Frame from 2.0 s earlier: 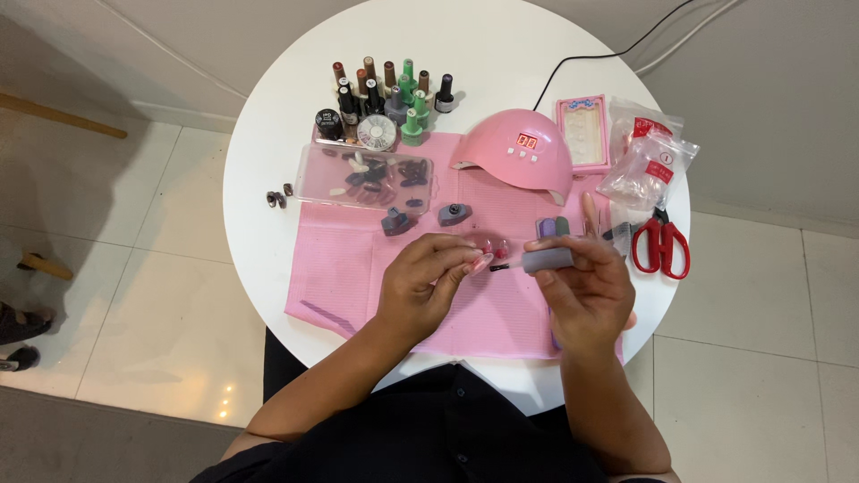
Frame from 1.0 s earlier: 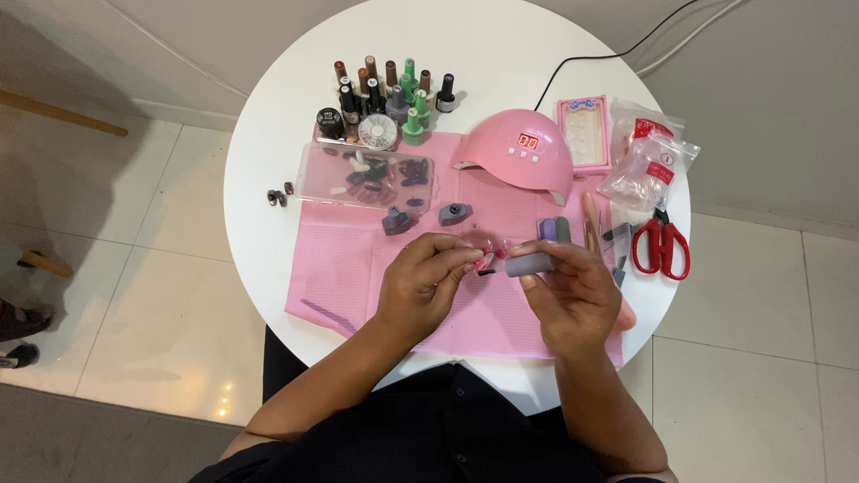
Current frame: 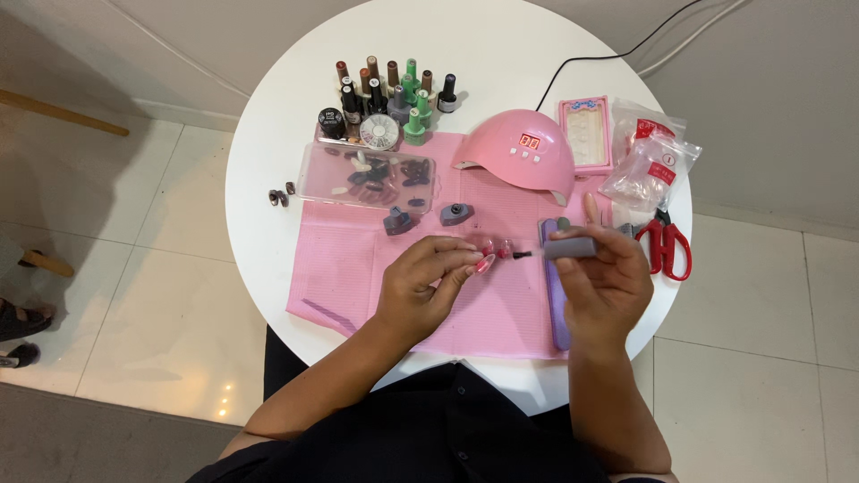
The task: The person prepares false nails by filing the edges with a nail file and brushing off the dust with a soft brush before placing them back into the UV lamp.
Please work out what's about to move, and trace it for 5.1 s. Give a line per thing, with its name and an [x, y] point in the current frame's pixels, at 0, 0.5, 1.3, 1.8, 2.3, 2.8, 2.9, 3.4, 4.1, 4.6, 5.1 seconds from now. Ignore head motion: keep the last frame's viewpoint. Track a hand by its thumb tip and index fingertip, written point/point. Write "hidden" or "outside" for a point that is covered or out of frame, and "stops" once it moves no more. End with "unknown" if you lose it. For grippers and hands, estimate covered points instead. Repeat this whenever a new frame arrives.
grey nail polish brush cap: [566, 248] [526, 267] [571, 280] [530, 273] [533, 277] [544, 260] [549, 259] [531, 275] [475, 196] [458, 200] [458, 203]
false nail on a small pink stand: [483, 264] [484, 263] [478, 266] [478, 265] [481, 265] [480, 269] [480, 269] [481, 268] [426, 236] [417, 232] [435, 227]
left hand: [476, 262]/[482, 257] [476, 263]/[482, 260] [482, 266]/[483, 258] [481, 264]/[482, 256] [481, 263]/[482, 255] [483, 266]/[485, 258] [482, 266]/[483, 258] [480, 267]/[484, 261] [426, 236]/[425, 227] [418, 232]/[416, 226] [434, 226]/[434, 221]
right hand: [557, 259]/[589, 232] [516, 279]/[537, 247] [562, 287]/[574, 266] [519, 280]/[533, 264] [520, 282]/[538, 267] [533, 264]/[549, 253] [542, 262]/[558, 251] [516, 280]/[534, 266] [461, 199]/[476, 182] [448, 206]/[455, 187] [505, 198]/[507, 184]

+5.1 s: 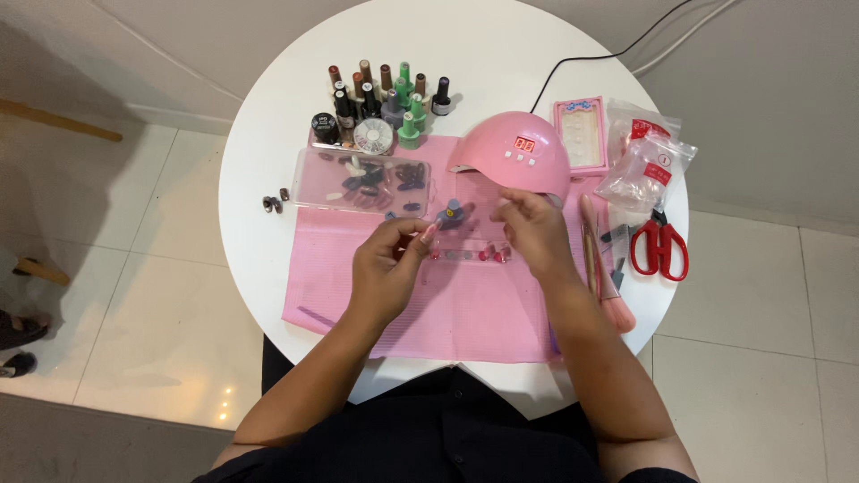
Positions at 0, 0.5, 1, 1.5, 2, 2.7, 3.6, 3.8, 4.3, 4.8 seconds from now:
false nail on a small pink stand: [431, 232] [496, 219] [513, 232] [501, 210] [498, 202] [495, 192] [495, 192] [495, 192] [495, 192] hidden
pink UV nail lamp: [515, 156] [515, 156] [515, 156] [515, 156] [517, 155] [532, 135] [530, 138] [530, 137] [522, 153] [517, 160]
false nail on a small pink stand: hidden hidden hidden hidden hidden hidden hidden hidden [506, 206] [494, 239]
left hand: [430, 231]/[430, 226] [500, 217]/[498, 214] [499, 238]/[508, 221] [472, 241]/[477, 201] [497, 176]/[515, 158] [504, 148]/[532, 115] [502, 154]/[530, 120] [502, 154]/[529, 122] [492, 184]/[527, 145] [491, 183]/[511, 150]
right hand: [501, 201]/[503, 186] [518, 231]/[520, 218] [509, 239]/[511, 228] [500, 217]/[502, 209] [496, 205]/[499, 198] [518, 197]/[497, 183] [499, 187]/[489, 186] [506, 180]/[498, 182] [515, 244]/[499, 215] [500, 273]/[492, 249]

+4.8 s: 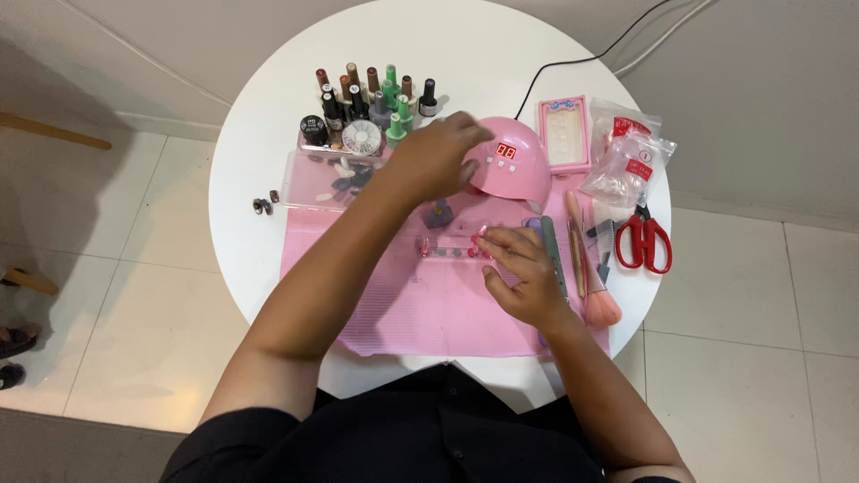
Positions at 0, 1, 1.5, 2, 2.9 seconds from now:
false nail on a small pink stand: [479, 235] [447, 253] [423, 248] [424, 250] [442, 251]
left hand: [474, 180]/[492, 147] [442, 263]/[444, 248] [408, 261]/[416, 243] [407, 258]/[413, 235] [475, 190]/[509, 158]
right hand: [485, 268]/[476, 244] [454, 261]/[453, 232] [443, 259]/[440, 240] [442, 266]/[440, 242] [485, 214]/[476, 205]

